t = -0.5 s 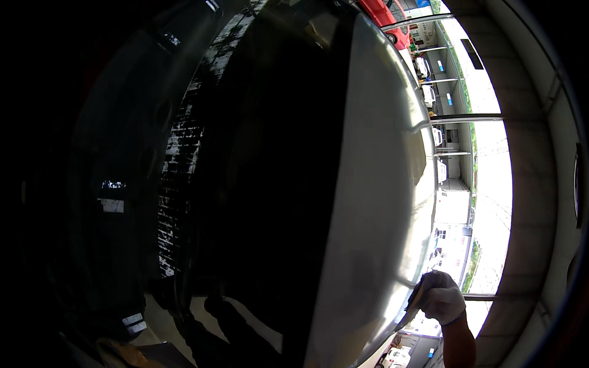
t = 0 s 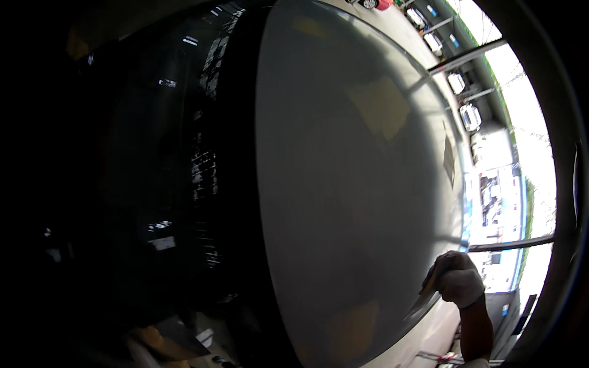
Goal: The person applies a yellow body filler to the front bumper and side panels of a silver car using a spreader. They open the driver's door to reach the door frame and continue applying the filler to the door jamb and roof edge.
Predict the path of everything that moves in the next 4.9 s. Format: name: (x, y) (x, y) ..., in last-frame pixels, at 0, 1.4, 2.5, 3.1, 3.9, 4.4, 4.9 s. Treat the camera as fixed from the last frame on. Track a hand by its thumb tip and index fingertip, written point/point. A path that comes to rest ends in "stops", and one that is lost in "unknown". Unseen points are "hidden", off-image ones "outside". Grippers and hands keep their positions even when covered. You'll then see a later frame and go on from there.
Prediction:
wide metal filler spreader: (423, 296) (325, 113) (301, 115) (324, 108) (276, 91) (327, 105) (275, 95)
putty knife with yellow filler: (168, 340) (197, 354) (197, 355) (194, 354) (183, 358) (184, 359) (179, 360)
left hand: (157, 338)/(136, 330) (183, 346)/(148, 351) (182, 350)/(148, 352) (170, 344)/(136, 346) (165, 337)/(132, 337) (167, 338)/(135, 339) (164, 336)/(133, 335)
right hand: (445, 285)/(438, 275) (334, 143)/(330, 144) (318, 135)/(307, 142) (337, 134)/(328, 131) (293, 90)/(272, 109) (340, 119)/(332, 123) (293, 93)/(273, 109)

